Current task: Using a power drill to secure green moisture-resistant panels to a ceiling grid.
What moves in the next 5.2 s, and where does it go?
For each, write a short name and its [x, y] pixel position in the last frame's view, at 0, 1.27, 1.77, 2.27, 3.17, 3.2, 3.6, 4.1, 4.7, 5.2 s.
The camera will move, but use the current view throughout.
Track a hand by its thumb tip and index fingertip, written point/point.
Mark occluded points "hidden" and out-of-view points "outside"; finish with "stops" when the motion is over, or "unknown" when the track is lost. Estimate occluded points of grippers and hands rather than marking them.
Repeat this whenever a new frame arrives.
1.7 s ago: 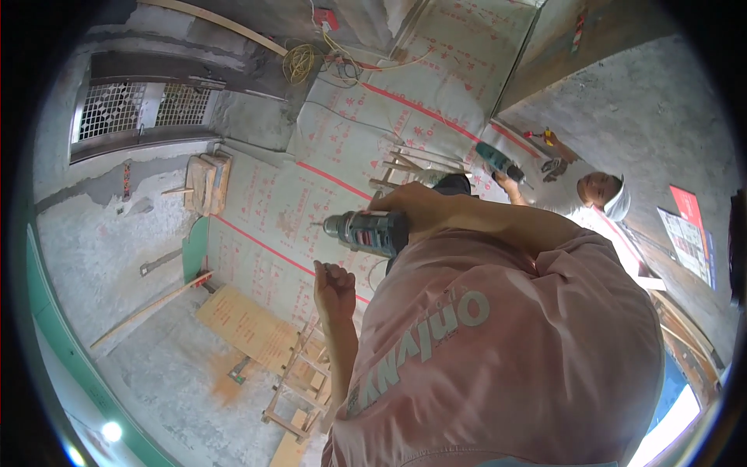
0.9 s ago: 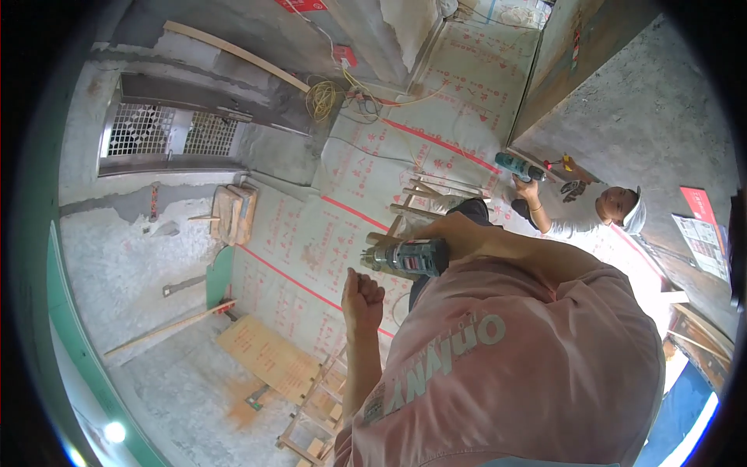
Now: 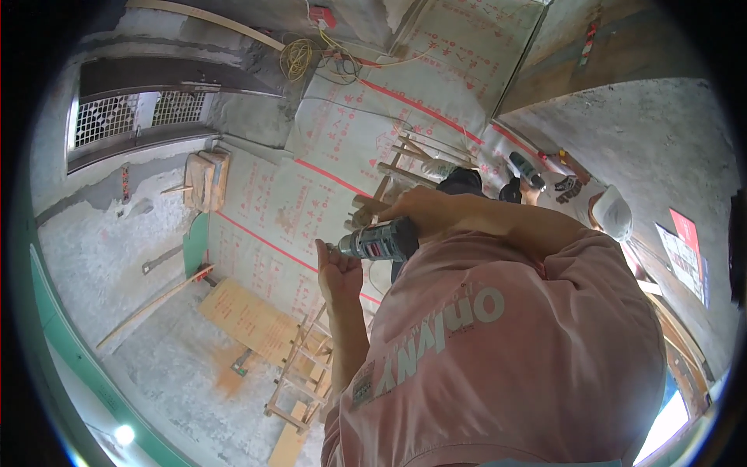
cordless power drill: [383, 241] [400, 222] [359, 120] hidden hidden hidden hidden hidden hidden hidden
small metal screw: hidden [331, 229] [120, 414] hidden hidden hidden hidden hidden hidden hidden
left hand: [316, 243]/[326, 256] [315, 224]/[330, 221] [207, 122]/[220, 117] unknown
right hand: [407, 242]/[382, 231] [412, 230]/[389, 209] [345, 166]/[324, 145] unknown

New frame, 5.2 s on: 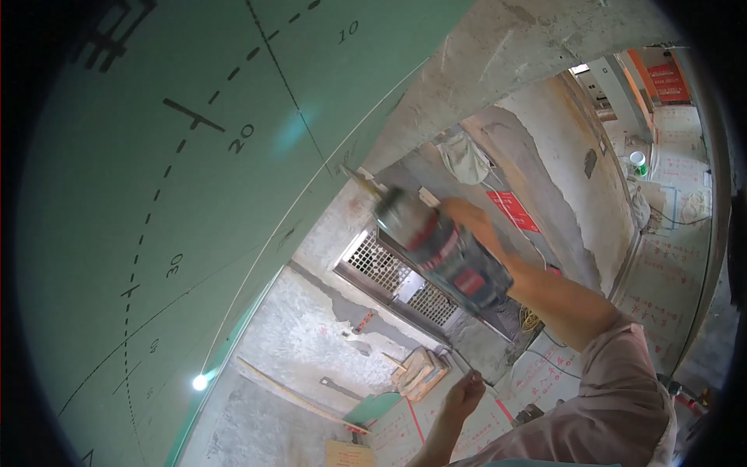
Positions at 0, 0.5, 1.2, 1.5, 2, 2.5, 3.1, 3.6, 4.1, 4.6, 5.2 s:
cordless power drill: [449, 255] [524, 302] [512, 260] [504, 176] [499, 140] [501, 134] [504, 118] [506, 98] [502, 100] [501, 104] [499, 111]
small metal screw: hidden hidden hidden hidden [397, 40] [401, 34] [414, 33] [417, 24] [406, 28] hidden hidden
left hand: [469, 371]/[473, 373] [465, 284]/[468, 285] [449, 224]/[451, 228] [429, 110]/[433, 117] [430, 29]/[438, 36] [428, 25]/[438, 34] [544, 161]/[543, 124] [534, 155]/[548, 97] [530, 150]/[544, 98] [521, 150]/[532, 104] [533, 172]/[531, 130]
right hand: [433, 257]/[428, 221] [513, 327]/[511, 317] [509, 283]/[502, 264] [479, 204]/[472, 187] [454, 158]/[448, 143] [456, 153]/[450, 137] [472, 130]/[460, 133] [481, 119]/[464, 116] [478, 121]/[460, 117] [480, 121]/[467, 114] [478, 118]/[468, 111]

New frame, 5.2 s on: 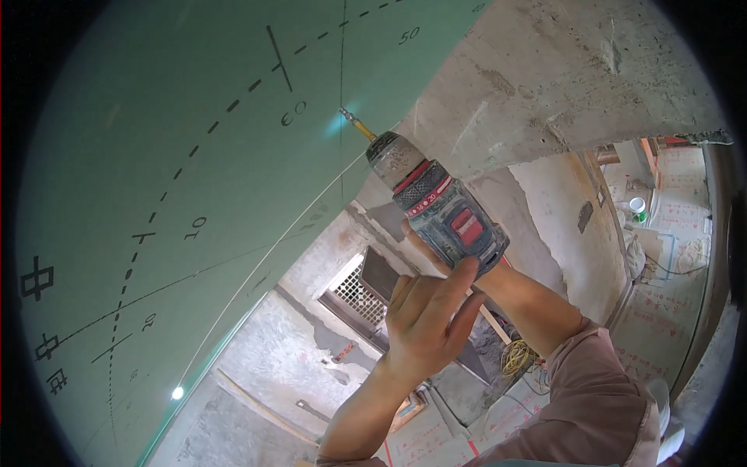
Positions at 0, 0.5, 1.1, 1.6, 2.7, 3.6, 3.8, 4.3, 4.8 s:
cordless power drill: [447, 216] [447, 239] [518, 339] [542, 362] hidden hidden hidden hidden [608, 362]
left hand: [471, 295]/[468, 259] [417, 318]/[412, 298] [444, 292]/[436, 280] [478, 310]/[470, 294] unknown
right hand: [419, 226]/[411, 213] [423, 251]/[426, 220] [493, 364]/[496, 351] [520, 384]/[523, 364] [707, 266]/[684, 162] unknown

